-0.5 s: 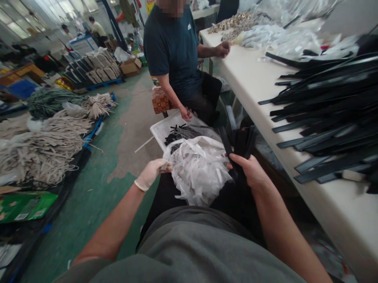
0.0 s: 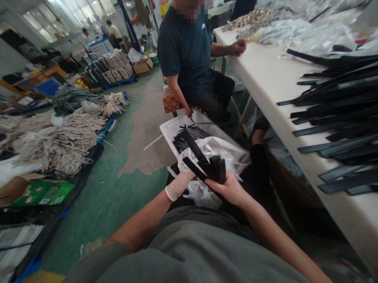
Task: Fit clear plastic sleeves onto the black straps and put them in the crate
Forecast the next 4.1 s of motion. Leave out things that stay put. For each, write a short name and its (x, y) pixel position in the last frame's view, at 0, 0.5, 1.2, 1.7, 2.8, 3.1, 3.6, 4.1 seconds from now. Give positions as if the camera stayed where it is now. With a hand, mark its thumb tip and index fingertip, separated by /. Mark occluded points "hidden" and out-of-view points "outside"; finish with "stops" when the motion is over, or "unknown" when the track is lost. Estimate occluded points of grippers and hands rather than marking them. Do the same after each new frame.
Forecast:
bundle of black straps: (217, 171) (227, 160) (217, 162) (228, 164) (215, 183) (216, 181) (206, 180) (202, 174)
black strap: (198, 171) (214, 160) (201, 165) (211, 166) (201, 190) (201, 187) (195, 184) (190, 179)
clear plastic sleeve: (176, 174) (177, 176) (180, 179) (157, 158) (172, 176) (174, 174) (176, 175) (167, 163)
left hand: (199, 167)/(204, 173) (191, 162)/(194, 159) (189, 177)/(198, 192) (138, 139)/(144, 141) (182, 168)/(187, 168) (184, 171)/(189, 169) (195, 181)/(194, 182) (186, 177)/(187, 178)
right hand: (203, 181)/(206, 184) (216, 168)/(208, 163) (204, 172)/(200, 174) (214, 173)/(214, 173) (207, 194)/(215, 205) (206, 192)/(214, 200) (201, 190)/(205, 194) (200, 186)/(205, 191)

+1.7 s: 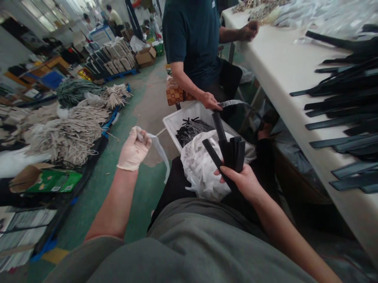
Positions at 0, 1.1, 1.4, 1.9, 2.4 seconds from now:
bundle of black straps: (234, 157) (220, 176) (221, 174) (210, 173) (206, 167)
black strap: (216, 160) (205, 183) (205, 180) (199, 177) (194, 172)
clear plastic sleeve: (161, 149) (176, 168) (177, 167) (180, 168) (171, 155)
left hand: (142, 130)/(148, 133) (186, 160)/(191, 161) (188, 164)/(193, 162) (199, 174)/(198, 175) (190, 169)/(191, 170)
right hand: (219, 166)/(218, 166) (211, 187)/(219, 197) (210, 185)/(218, 193) (205, 183)/(209, 187) (204, 179)/(208, 184)

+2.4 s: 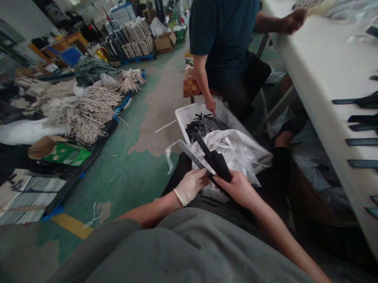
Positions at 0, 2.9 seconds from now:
bundle of black straps: (220, 167) (223, 177)
black strap: (207, 170) (211, 182)
clear plastic sleeve: (184, 149) (191, 166)

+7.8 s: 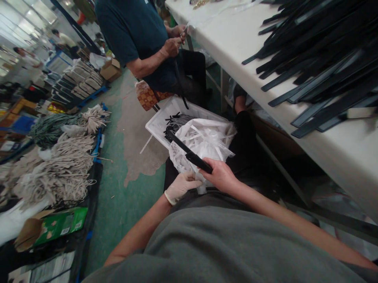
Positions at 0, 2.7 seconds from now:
bundle of black straps: (200, 163) (213, 150)
clear plastic sleeve: (200, 183) (174, 161)
left hand: (203, 183)/(201, 181) (173, 152)/(175, 156)
right hand: (201, 171)/(201, 171) (205, 158)/(208, 161)

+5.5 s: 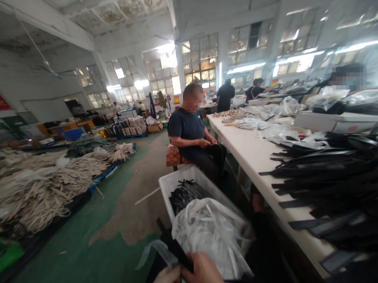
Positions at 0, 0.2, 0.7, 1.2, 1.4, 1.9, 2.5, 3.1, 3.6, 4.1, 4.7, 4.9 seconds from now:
bundle of black straps: (180, 255) (188, 262) (198, 261) (191, 252) (211, 239) (207, 261) (222, 233) (215, 224) (252, 220) (258, 196) (279, 267) (275, 271)
black strap: (176, 264) (178, 271) (185, 271) (187, 267) (185, 271) (185, 268) outside outside outside (203, 180) hidden hidden
clear plastic sleeve: (157, 247) (156, 244) (160, 247) (169, 251) (166, 251) (168, 255) outside outside (176, 274) (198, 176) hidden hidden
left hand: (177, 231)/(180, 232) (171, 247)/(166, 255) (176, 256)/(172, 261) (184, 259)/(180, 266) (183, 261)/(179, 268) (175, 254)/(184, 256) (172, 237)/(178, 238) (202, 257)/(205, 254) (189, 226)/(189, 236) (189, 163)/(186, 161) (229, 245)/(220, 240) (226, 241)/(217, 238)
right hand: (185, 267)/(187, 269) (188, 271)/(188, 273) (194, 273)/(197, 280) (191, 267)/(195, 276) (197, 254)/(197, 258) (193, 271)/(189, 269) (207, 239)/(200, 230) (204, 233)/(199, 232) (233, 220)/(229, 214) (241, 196)/(244, 191) (259, 269)/(251, 260) (257, 275)/(248, 266)

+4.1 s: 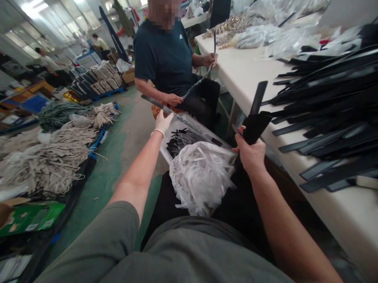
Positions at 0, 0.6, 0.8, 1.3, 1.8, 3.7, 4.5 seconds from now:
bundle of black straps: (254, 130) (264, 186) (259, 189) (230, 174) (209, 166) (207, 169) (212, 172)
clear plastic sleeve: hidden (225, 179) (223, 177) (211, 191) (203, 189) (200, 192) (139, 151)
left hand: (174, 111)/(171, 110) (220, 176)/(212, 173) (218, 173)/(210, 172) (211, 187)/(213, 195) (207, 195)/(207, 193) (204, 198)/(202, 196) (94, 154)/(98, 154)
right hand: (235, 134)/(239, 128) (246, 192)/(238, 185) (244, 196)/(236, 189) (219, 185)/(214, 179) (203, 180)/(199, 173) (204, 181)/(199, 177) (204, 184)/(202, 190)

